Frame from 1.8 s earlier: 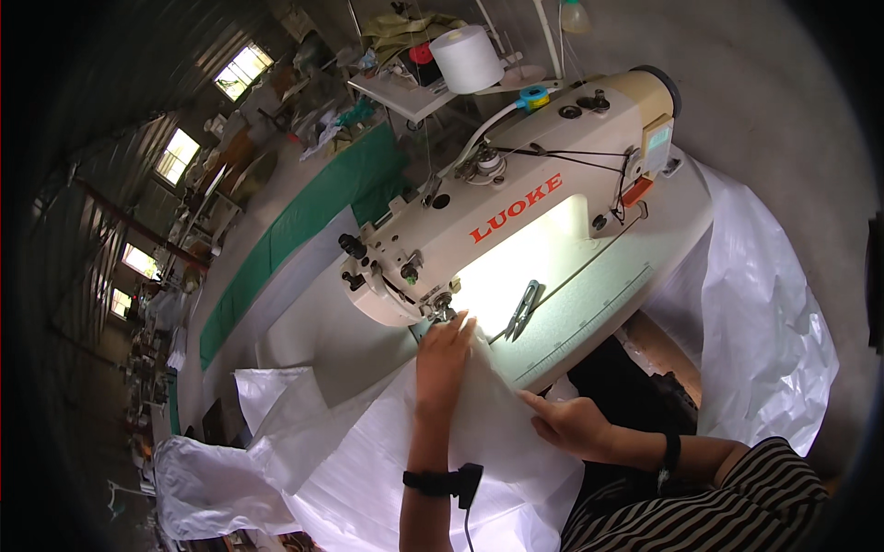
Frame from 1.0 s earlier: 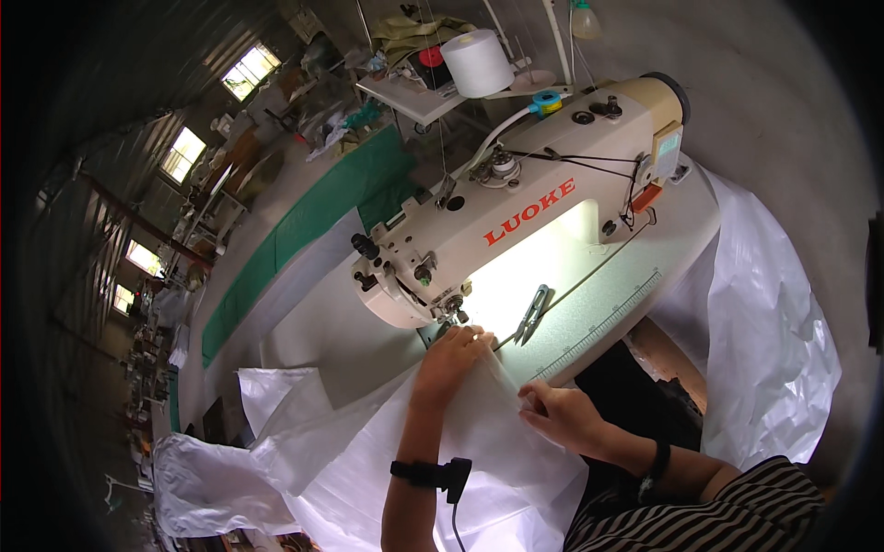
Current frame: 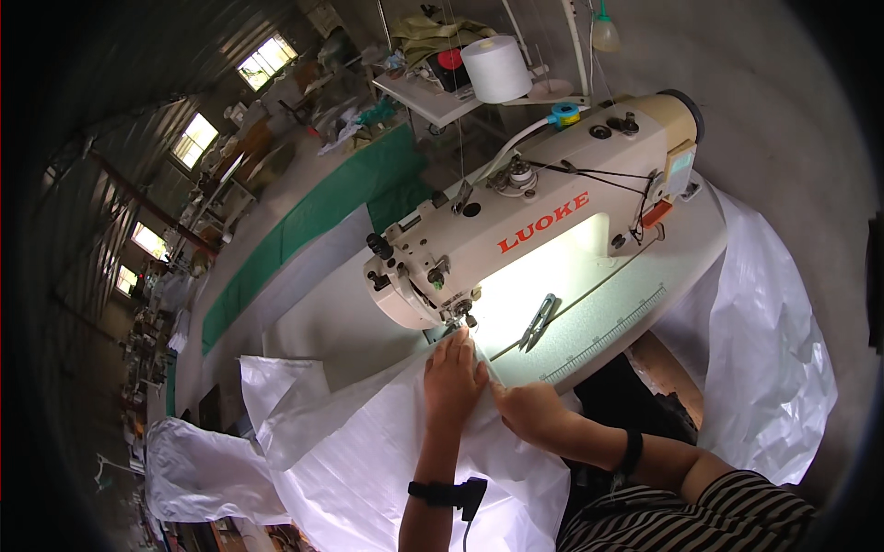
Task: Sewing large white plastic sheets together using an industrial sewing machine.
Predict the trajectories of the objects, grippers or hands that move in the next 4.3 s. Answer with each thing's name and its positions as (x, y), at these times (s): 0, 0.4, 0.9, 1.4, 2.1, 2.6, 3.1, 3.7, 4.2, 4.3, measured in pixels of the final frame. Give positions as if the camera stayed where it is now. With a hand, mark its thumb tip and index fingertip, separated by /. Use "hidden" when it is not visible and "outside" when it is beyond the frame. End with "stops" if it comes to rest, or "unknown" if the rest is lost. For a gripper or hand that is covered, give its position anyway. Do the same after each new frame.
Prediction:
large white plastic sheet: (389, 455) (393, 455) (390, 448) (390, 448) (406, 453) (397, 461) (400, 465) (398, 470) (403, 478) (404, 478)
left hand: (479, 364)/(469, 340) (482, 368)/(468, 345) (477, 364)/(471, 343) (483, 378)/(482, 356) (522, 521)/(512, 498) outside/(455, 543) outside outside outside/(517, 547) outside/(512, 549)
right hand: (506, 401)/(503, 389) (505, 404)/(500, 385) (481, 306)/(490, 312) (488, 311)/(495, 311) (569, 470)/(560, 463) (526, 470)/(524, 461) (518, 478)/(516, 469) (538, 503)/(530, 497) outside outside

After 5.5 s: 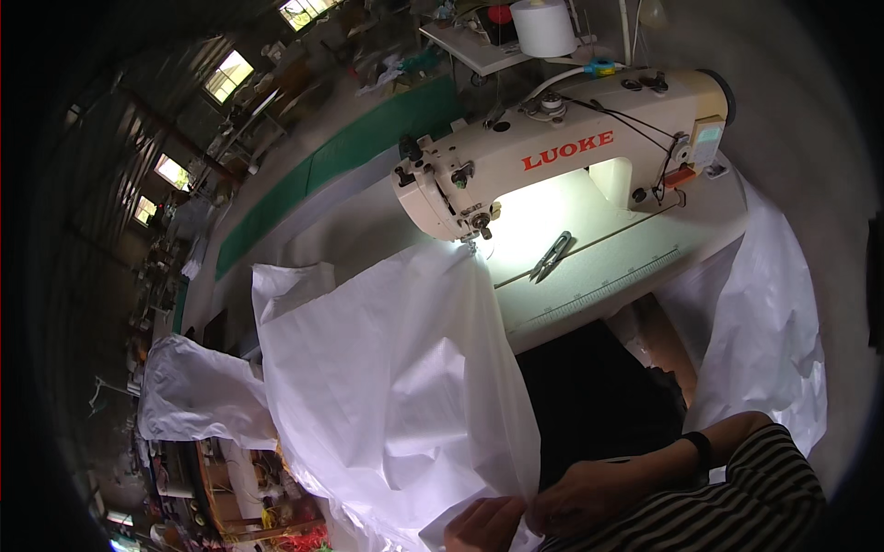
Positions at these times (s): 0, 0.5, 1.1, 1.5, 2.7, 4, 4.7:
large white plastic sheet: (394, 386) (394, 384) (397, 375) (385, 355) (408, 365) (393, 373) (395, 376)
left hand: (515, 511)/(517, 503) (538, 496)/(540, 497) (555, 487)/(551, 486) (514, 399)/(514, 406) (429, 430)/(400, 408) (389, 483)/(378, 470) (422, 516)/(422, 509)
right hand: (552, 529)/(538, 524) (533, 433)/(514, 428) (511, 316)/(496, 289) (510, 337)/(506, 306) (597, 362)/(599, 351) (533, 398)/(527, 376) (541, 452)/(539, 448)

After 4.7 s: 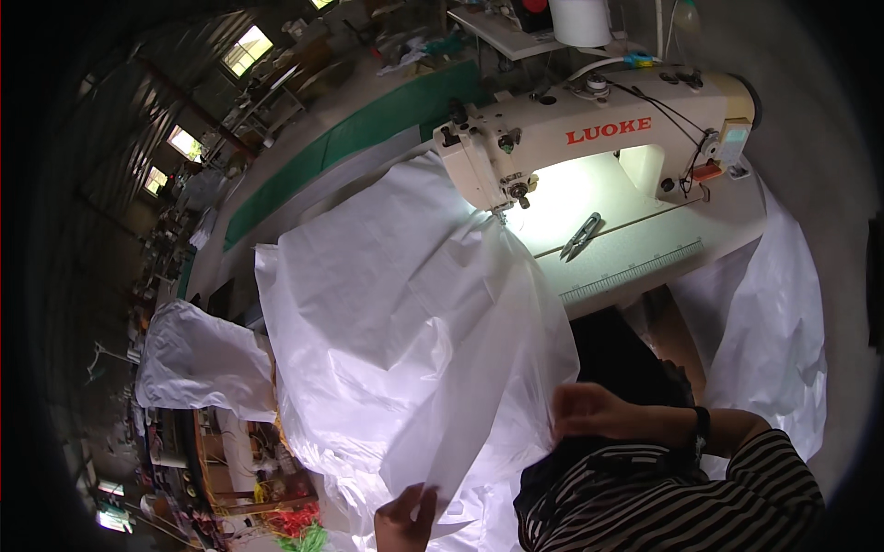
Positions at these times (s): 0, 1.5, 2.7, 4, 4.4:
large white plastic sheet: (414, 342) (396, 393) (420, 351) (414, 350) (410, 334)
left hand: (431, 493)/(431, 486) (430, 524)/(424, 521) (479, 493)/(476, 488) (524, 491)/(528, 484) (575, 493)/(573, 489)
right hand: (561, 429)/(559, 425) (487, 500)/(475, 485) (504, 500)/(504, 488) (560, 526)/(561, 517) (541, 324)/(534, 312)

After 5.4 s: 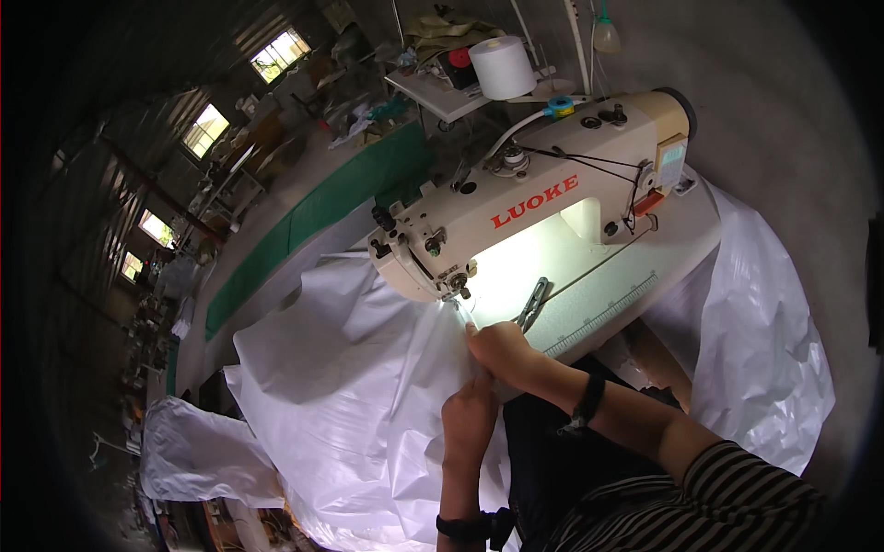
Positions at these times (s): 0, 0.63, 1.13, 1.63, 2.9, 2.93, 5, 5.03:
large white plastic sheet: (373, 400) (380, 405) (394, 408) (394, 409) (394, 413) (394, 413) (377, 408) (375, 409)
left hand: (487, 394)/(489, 382) (458, 440)/(450, 407) (425, 427)/(411, 412) (513, 467)/(511, 455) (531, 467)/(531, 466) (532, 467)/(532, 466) (420, 493)/(431, 480) (418, 490)/(428, 477)
right hand: (473, 342)/(470, 325) (516, 459)/(511, 453) (534, 418)/(526, 402) (528, 465)/(525, 458) (545, 488)/(547, 477) (541, 481)/(540, 469) (500, 375)/(478, 340) (498, 373)/(475, 337)

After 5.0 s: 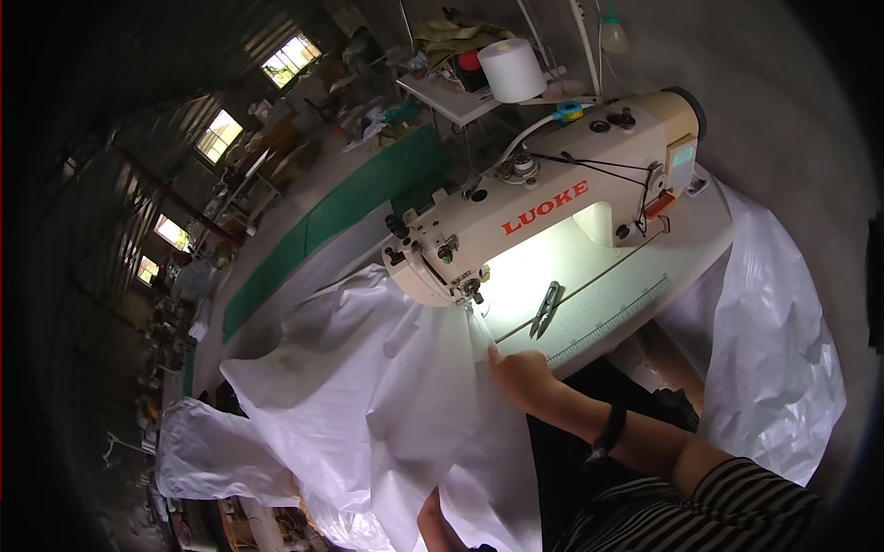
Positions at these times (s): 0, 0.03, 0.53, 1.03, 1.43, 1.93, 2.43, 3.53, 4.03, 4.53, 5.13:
large white plastic sheet: (394, 411) (391, 412) (386, 405) (385, 404) (376, 403) (340, 411) (345, 402) (361, 432) (369, 431) (379, 432) (354, 417)
left hand: (434, 495)/(445, 482) (432, 492)/(442, 479) (427, 451)/(431, 439) (438, 444)/(443, 442) (486, 488)/(462, 476) (468, 521)/(461, 489) (479, 519)/(477, 486) outside (379, 487)/(364, 475) (380, 479)/(358, 460) (193, 412)/(161, 375)
right hand: (515, 379)/(493, 345) (513, 377)/(491, 342) (494, 350)/(478, 324) (495, 352)/(481, 324) (522, 402)/(520, 397) (432, 453)/(424, 450) (522, 466)/(514, 471) (503, 454)/(493, 462) (580, 463)/(576, 455) (581, 480)/(574, 478) (539, 444)/(537, 442)

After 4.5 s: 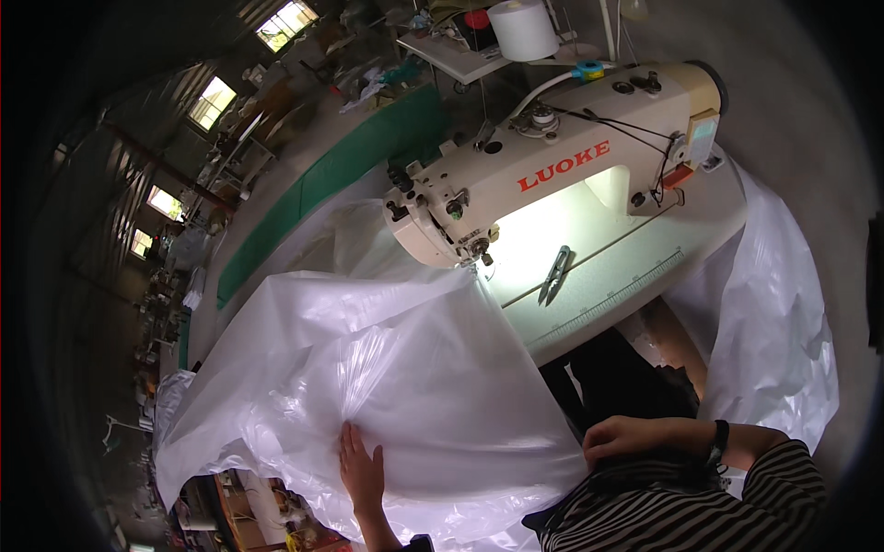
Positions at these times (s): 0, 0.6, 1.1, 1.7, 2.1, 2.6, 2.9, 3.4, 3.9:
large white plastic sheet: (380, 400) (354, 384) (358, 379) (418, 408) (421, 401) (414, 412) (422, 407) (420, 401) (414, 412)
left hand: (380, 449)/(357, 429) (186, 386)/(151, 351) (121, 461)/(122, 440) (463, 505)/(471, 492) (524, 500)/(530, 479) (366, 380)/(357, 384) (406, 364)/(405, 353) (518, 359)/(506, 322) (506, 329)/(497, 298)
right hand: (586, 457)/(578, 454) (545, 416)/(542, 414) (542, 416)/(540, 410) (552, 430)/(543, 447) (548, 389)/(528, 396) (569, 426)/(571, 424) (582, 438)/(588, 434) (554, 403)/(558, 399) (551, 366)/(540, 350)

